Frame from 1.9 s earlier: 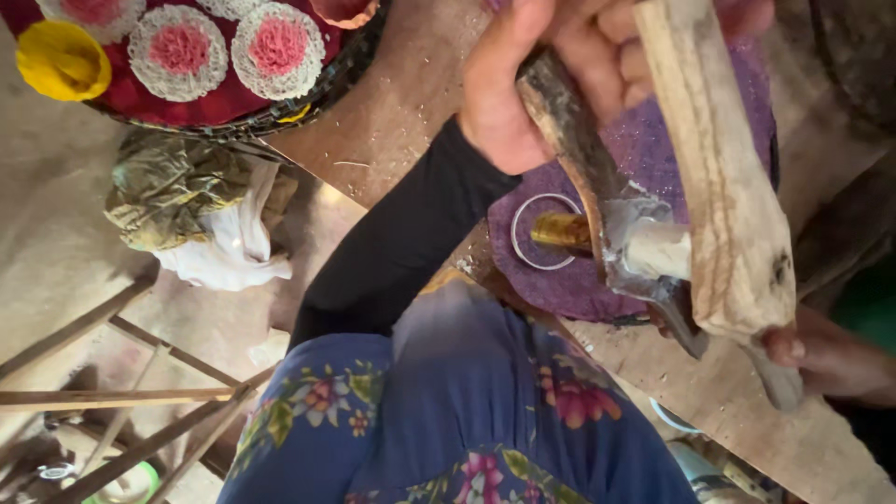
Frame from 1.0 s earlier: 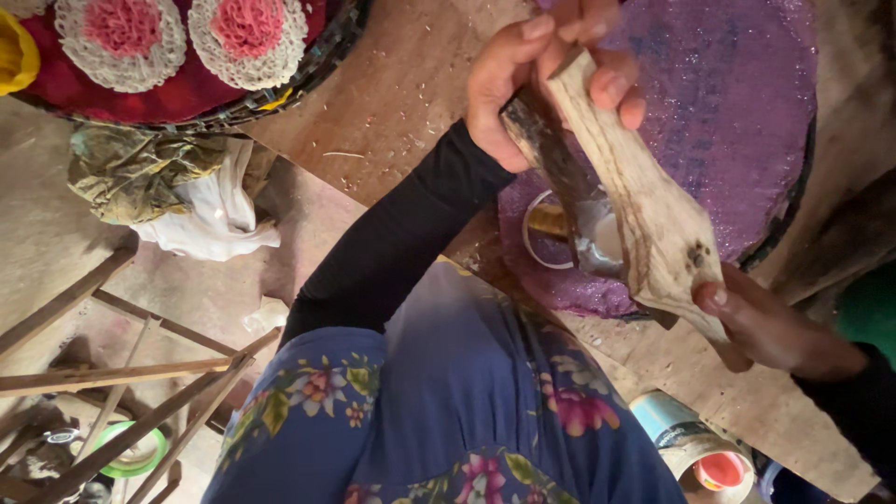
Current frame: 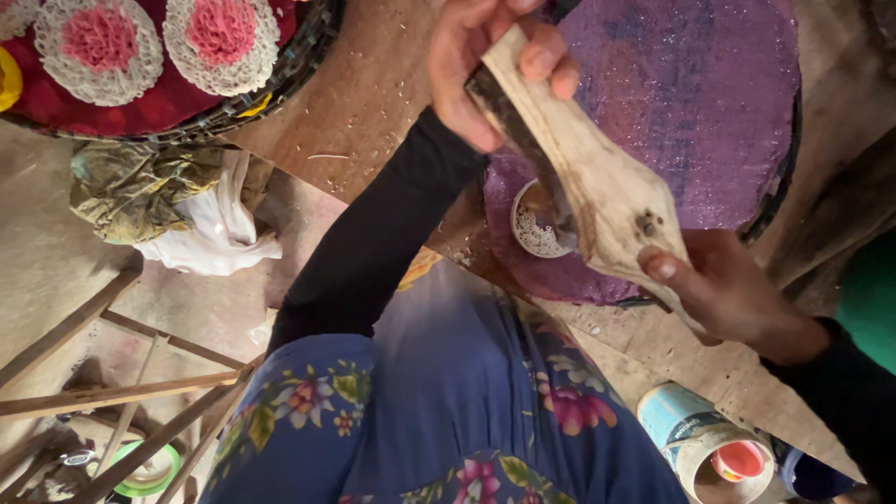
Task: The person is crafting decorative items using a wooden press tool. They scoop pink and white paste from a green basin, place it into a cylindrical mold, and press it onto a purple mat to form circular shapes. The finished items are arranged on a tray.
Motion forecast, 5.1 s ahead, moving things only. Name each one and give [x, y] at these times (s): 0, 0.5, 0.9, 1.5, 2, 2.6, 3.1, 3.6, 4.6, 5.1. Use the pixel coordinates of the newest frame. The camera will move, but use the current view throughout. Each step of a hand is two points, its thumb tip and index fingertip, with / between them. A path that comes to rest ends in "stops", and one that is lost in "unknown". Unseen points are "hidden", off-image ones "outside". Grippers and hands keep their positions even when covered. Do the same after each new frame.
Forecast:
light wooden press handle with white plunger: [616, 203] [702, 201] [703, 138] [584, 85] [579, 69] [578, 57] [831, 94] [660, 99] [644, 80] [651, 108]
dark wooden press handle with brass cylinder: [557, 203] [630, 209] [603, 179] [536, 154] [536, 144] [530, 132] [711, 108] [591, 113] [575, 86] [584, 119]
white plastic ring mold: [543, 220] [543, 220] [543, 220] [550, 218] [555, 218] [558, 172] [561, 134] stops
left hand: [495, 60]/[506, 8] [513, 45]/[628, 8] [627, 204]/[595, 185] [583, 169]/[573, 110] [581, 168]/[572, 108] [574, 142]/[563, 95] [651, 57]/[666, 11] outside outside outside
right hand: [642, 245]/[658, 288] [740, 273]/[710, 295] [618, 259]/[619, 205] [542, 255]/[569, 181] [543, 261]/[576, 179] [622, 127]/[628, 67] [850, 220]/[781, 202] [729, 149]/[692, 191] [689, 127]/[699, 167] [715, 151]/[721, 193]

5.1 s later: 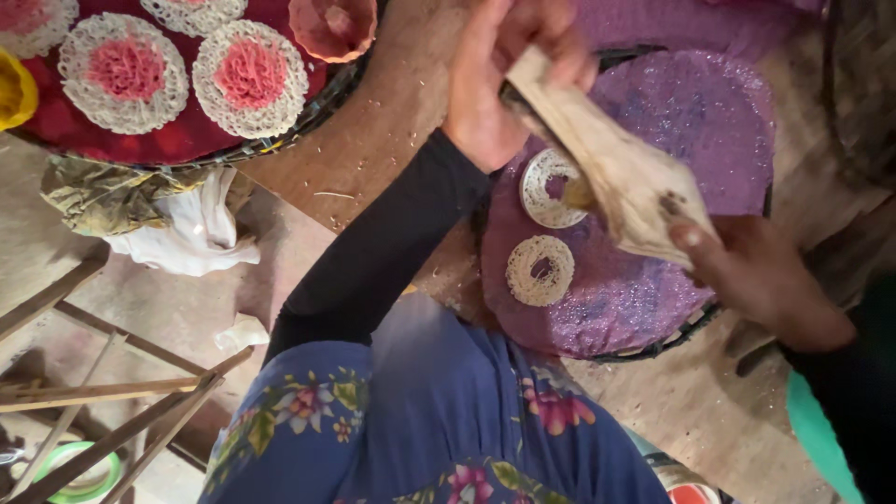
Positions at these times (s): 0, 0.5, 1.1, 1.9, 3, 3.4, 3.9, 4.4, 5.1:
light wooden press handle with white plunger: [637, 189] [601, 109] [524, 109] [510, 102] [769, 354] outside [698, 333] [787, 256] [764, 226]
dark wooden press handle with brass cylinder: [577, 189] [488, 135] [348, 49] [376, 73] [646, 299] [557, 332] [557, 450] [677, 395] [671, 373]
white plastic ring mold: [556, 188] [556, 188] [549, 192] [555, 189] [615, 118] stops
left hand: [512, 11]/[533, 54] [593, 168]/[588, 97] [542, 163]/[523, 100] [539, 161]/[521, 97] [651, 306]/[692, 273] [532, 338]/[542, 309] [550, 402]/[610, 427] [666, 340]/[741, 330] [665, 305]/[724, 276]
right hand: [689, 229]/[692, 262] [582, 192]/[580, 161] [540, 203]/[551, 163] [531, 208]/[578, 144] outside outside [704, 351]/[747, 311] outside outside

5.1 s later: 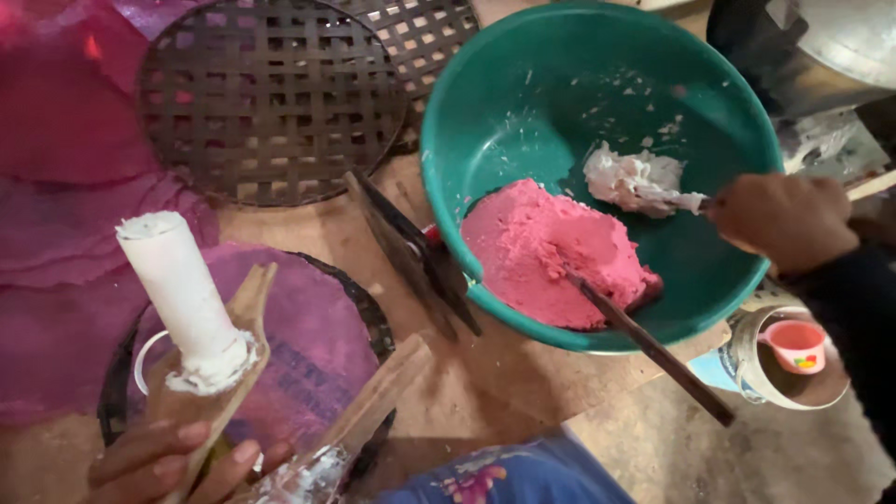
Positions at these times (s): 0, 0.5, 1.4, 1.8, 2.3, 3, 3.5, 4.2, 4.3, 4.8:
light wooden press handle with white plunger: [207, 361] [210, 364] [182, 412] [210, 399] [146, 326] [30, 348] [95, 319] [75, 327] [49, 308] [156, 388]
dark wooden press handle with brass cylinder: [308, 473] [293, 478] outside outside [252, 382] [211, 388] [219, 332] [195, 338] [147, 335] outside
wooden spatula coated in white paste: [707, 206] [715, 193] [714, 155] [689, 111] [467, 336] [240, 480] [286, 419] [356, 406] [409, 396] [736, 194]
left hand: [238, 453]/[184, 435] [210, 484]/[188, 444] outside/[162, 500] outside/[214, 464] [271, 384]/[222, 339] [210, 376]/[144, 362] [220, 313]/[148, 326] [231, 329]/[159, 339] [200, 327]/[125, 334] [42, 472]/outside
right hand: [719, 208]/[732, 217] [640, 190]/[664, 189] [638, 161]/[651, 156] [689, 120]/[708, 120] [585, 335]/[552, 302] [388, 442]/[336, 400] [359, 393]/[358, 364] [414, 394]/[407, 368] [470, 384]/[454, 361] [689, 182]/[694, 188]

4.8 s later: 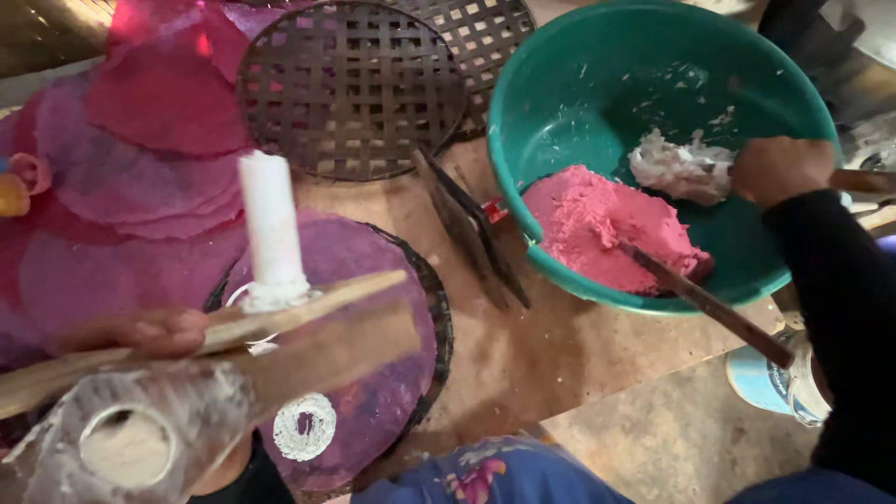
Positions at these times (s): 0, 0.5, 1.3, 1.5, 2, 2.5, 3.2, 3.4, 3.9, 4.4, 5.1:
light wooden press handle with white plunger: [277, 297] [395, 368] [429, 361] [388, 398] [404, 348] [568, 373] [493, 197] [461, 165] [356, 344] [344, 349] [331, 372]
dark wooden press handle with brass cylinder: [140, 434] [188, 364] [280, 417] [303, 410] [370, 379] [520, 346] [456, 193] [432, 179] [318, 376] [321, 388] [313, 405]
wooden spatula coated in white paste: [798, 178] [738, 189] hidden hidden hidden hidden hidden hidden hidden hidden hidden
round purple mat: [333, 350] [333, 350] [333, 350] [333, 350] [333, 350] [367, 326] [359, 320] [364, 326] [307, 323] stops
dark woven bamboo tray: [329, 353] [329, 353] [329, 353] [329, 353] [329, 353] [370, 331] [364, 323] [365, 324] [332, 325] stops
left hand: [197, 346]/[136, 349] [307, 309]/[261, 297] [310, 426]/[287, 388] [328, 441]/[298, 414] [365, 386]/[355, 375] [240, 266]/[227, 254] [244, 405]/[250, 403] [270, 444]/[267, 436] [109, 329]/[156, 287] [104, 373]/[137, 375] [159, 360]/[189, 373]
right hand: [747, 170]/[752, 176] [624, 272]/[594, 243] [433, 405]/[437, 289] [373, 455]/[388, 313] [408, 454]/[407, 365] [481, 444]/[490, 374] [466, 267]/[459, 228] [445, 232]/[441, 205] [482, 406]/[463, 345] [461, 329]/[492, 343] [405, 354]/[465, 380]

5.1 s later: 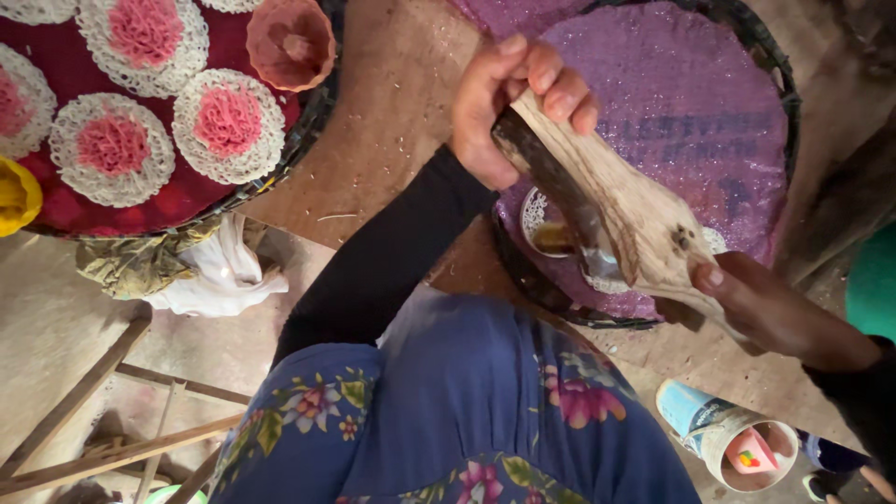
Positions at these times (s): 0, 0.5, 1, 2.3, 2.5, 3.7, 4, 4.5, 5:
light wooden press handle with white plunger: [644, 224] [650, 206] [629, 224] [574, 186] [572, 180] [585, 144] [786, 139] [664, 117] [631, 118]
dark wooden press handle with brass cylinder: [581, 231] [584, 199] [564, 231] hidden hidden hidden [700, 150] [601, 132] [570, 133]
left hand: [514, 41]/[529, 92] [525, 12]/[518, 68] [495, 39]/[499, 96] [552, 216]/[555, 138] [550, 213]/[549, 132] [574, 194]/[570, 89] [655, 210]/[722, 103] outside outside
right hand: [700, 264]/[679, 311] [683, 247]/[699, 284] [667, 258]/[688, 311] [561, 245]/[553, 206] [566, 251]/[556, 213] [706, 129]/[676, 74] [795, 275]/[741, 217] [718, 155]/[685, 187] [684, 144]/[673, 210]

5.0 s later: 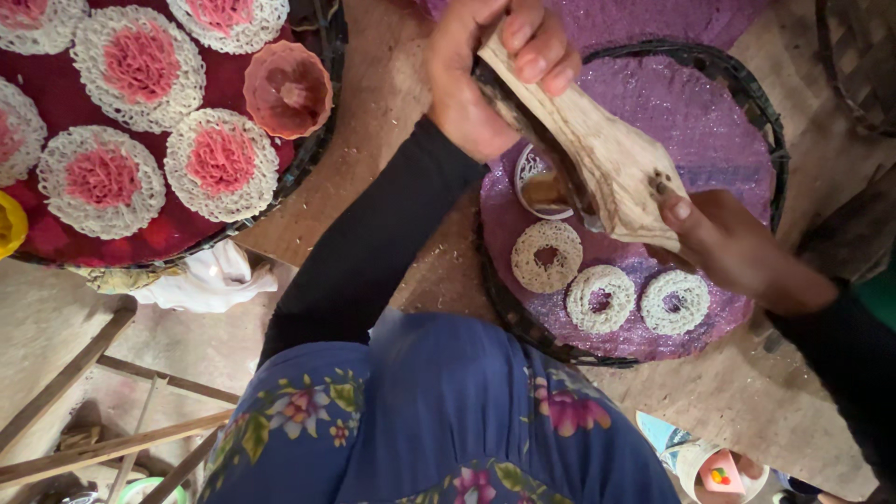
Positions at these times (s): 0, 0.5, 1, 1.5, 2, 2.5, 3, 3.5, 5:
light wooden press handle with white plunger: [623, 171] [646, 156] [652, 140] [671, 279] [844, 494] outside [816, 149] [835, 194] outside
dark wooden press handle with brass cylinder: [563, 179] [587, 160] [581, 137] [585, 165] [645, 358] [720, 366] [595, 320] [660, 356] outside
left hand: outside/[500, 45] outside/[513, 42] [430, 7]/outside [697, 276]/[714, 248] [606, 355]/[610, 331] [703, 407]/[731, 378] [631, 231]/[669, 197] [673, 305]/[724, 277] outside
right hand: [674, 195]/[660, 252] [687, 188]/[697, 225] [695, 185]/[678, 209] outside [773, 441]/[881, 475] outside outside outside outside

